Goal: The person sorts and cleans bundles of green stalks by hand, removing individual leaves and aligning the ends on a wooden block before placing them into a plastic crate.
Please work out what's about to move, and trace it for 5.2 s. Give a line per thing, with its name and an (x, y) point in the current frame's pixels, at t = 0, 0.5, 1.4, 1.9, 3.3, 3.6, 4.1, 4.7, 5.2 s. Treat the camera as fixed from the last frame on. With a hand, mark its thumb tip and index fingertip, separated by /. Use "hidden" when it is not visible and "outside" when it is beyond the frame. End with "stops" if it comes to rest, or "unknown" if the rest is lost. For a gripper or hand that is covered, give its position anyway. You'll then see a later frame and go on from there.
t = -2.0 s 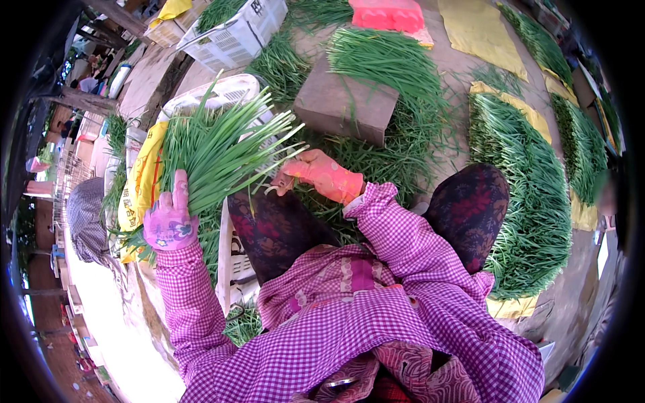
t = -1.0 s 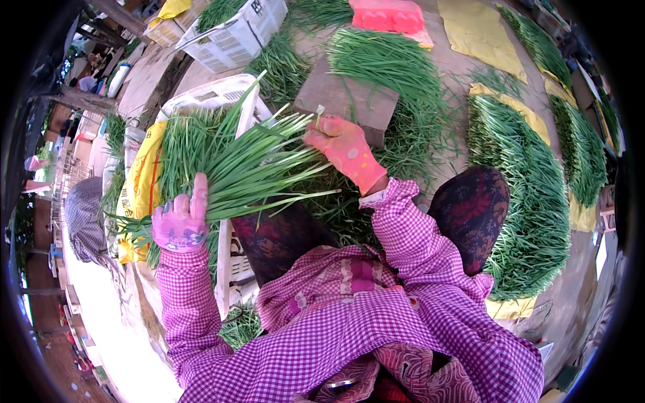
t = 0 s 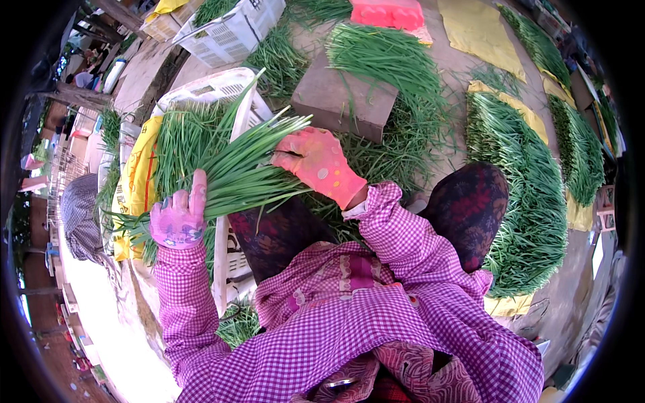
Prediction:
bunch of green chive stalks: (236, 175) (222, 148) (256, 169) (255, 177) stops
left hand: (191, 214)/(198, 169) (199, 193)/(183, 181) (224, 194)/(219, 192) (227, 200)/(218, 192) (229, 203)/(220, 197) (223, 205)/(219, 195) (233, 203)/(225, 197) (233, 205)/(225, 195) (235, 209)/(224, 196)
right hand: (279, 160)/(279, 152) (355, 102)/(353, 93) (294, 126)/(301, 100) (290, 147)/(294, 129) (351, 101)/(350, 92) (307, 133)/(313, 119) (294, 149)/(300, 128) (349, 101)/(342, 104) (296, 140)/(306, 138)

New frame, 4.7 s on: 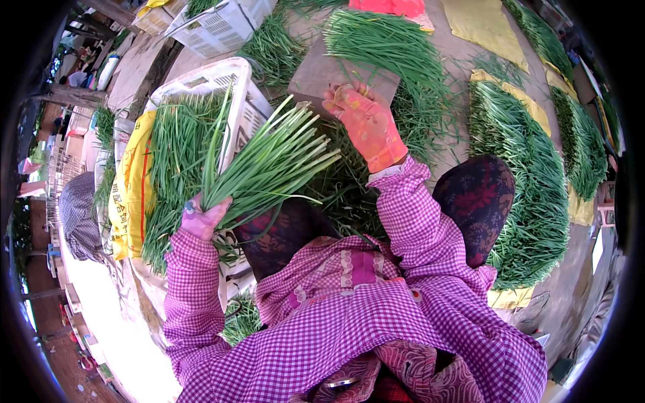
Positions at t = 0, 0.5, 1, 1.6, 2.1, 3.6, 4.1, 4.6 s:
bunch of green chive stalks: (258, 169) (256, 172) (260, 176) (245, 164) (235, 161) (399, 111) (413, 106) (432, 103)
left hand: (228, 203)/(220, 193) (230, 207)/(219, 194) (230, 204)/(222, 192) (214, 195)/(214, 196) (214, 189)/(212, 200) (331, 183)/(322, 171) (360, 153)/(340, 93) (298, 128)/(296, 106)
right hand: (347, 91)/(339, 95) (291, 134)/(302, 131) (322, 100)/(327, 71) (371, 74)/(374, 69) (286, 155)/(286, 142) (423, 72)/(414, 68) (444, 71)/(436, 60) (440, 76)/(428, 58)

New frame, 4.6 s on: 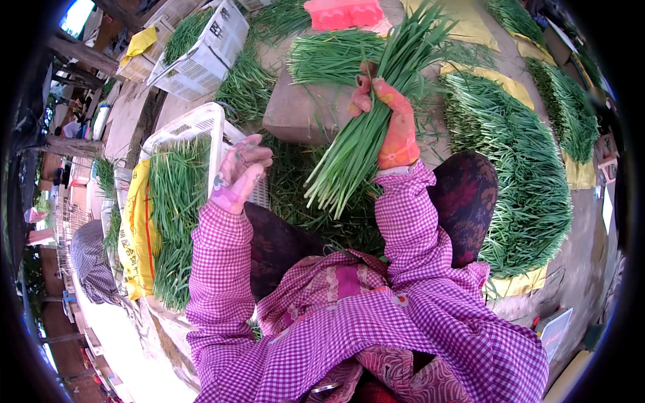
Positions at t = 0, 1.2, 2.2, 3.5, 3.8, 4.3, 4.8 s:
bunch of green chive stalks: (377, 113) (288, 119) (293, 122) (300, 122) (302, 120) (315, 119) (311, 120)
left hand: (262, 164)/(261, 143) (323, 148)/(321, 134) (316, 149)/(323, 137) (320, 152)/(331, 152) (321, 154)/(328, 143) (332, 163)/(338, 150) (327, 163)/(334, 149)
right hand: (378, 85)/(365, 70) (277, 102)/(291, 96) (307, 63)/(315, 65) (354, 16)/(356, 14) (352, 21)/(353, 16) (353, 22)/(352, 30) outside

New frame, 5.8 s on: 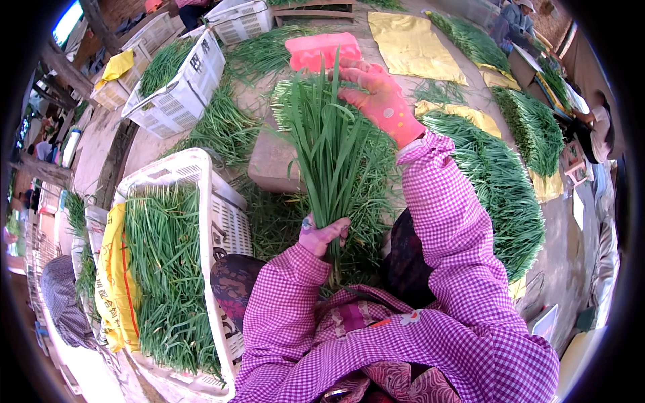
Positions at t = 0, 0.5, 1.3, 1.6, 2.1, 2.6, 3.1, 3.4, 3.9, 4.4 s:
bunch of green chive stalks: (328, 171) (288, 178) (310, 172) (289, 189) (276, 191) (289, 186) (287, 189) (289, 187) (304, 181) (298, 186)
left hand: (346, 220)/(345, 221) (317, 202)/(314, 201) (315, 203)/(313, 184) (329, 217)/(343, 220) (306, 201)/(313, 194) (324, 203)/(323, 201) (316, 199)/(320, 202) (319, 202)/(320, 197) (333, 209)/(332, 204) (325, 208)/(328, 201)
right hand: (348, 87)/(343, 72) (356, 83)/(350, 87) (291, 156)/(282, 163) (277, 184)/(272, 177) (313, 119)/(309, 120) (286, 171)/(279, 149) (294, 161)/(295, 152) (325, 103)/(327, 94) (314, 118)/(308, 103) (355, 70)/(350, 73)

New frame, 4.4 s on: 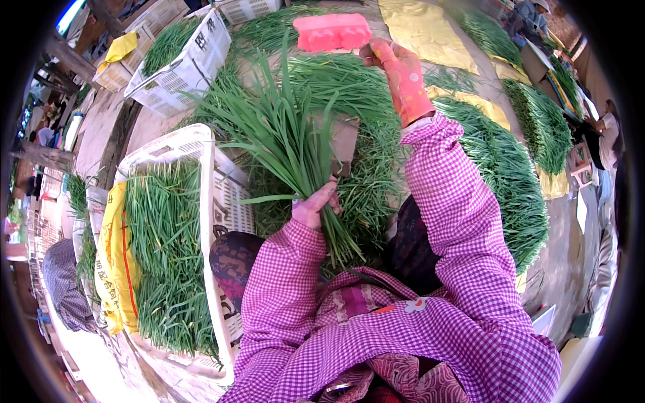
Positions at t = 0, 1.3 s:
bunch of green chive stalks: (302, 163) (315, 160)
left hand: (330, 186)/(333, 180) (342, 190)/(342, 186)
right hand: (365, 47)/(360, 50) (324, 99)/(327, 90)

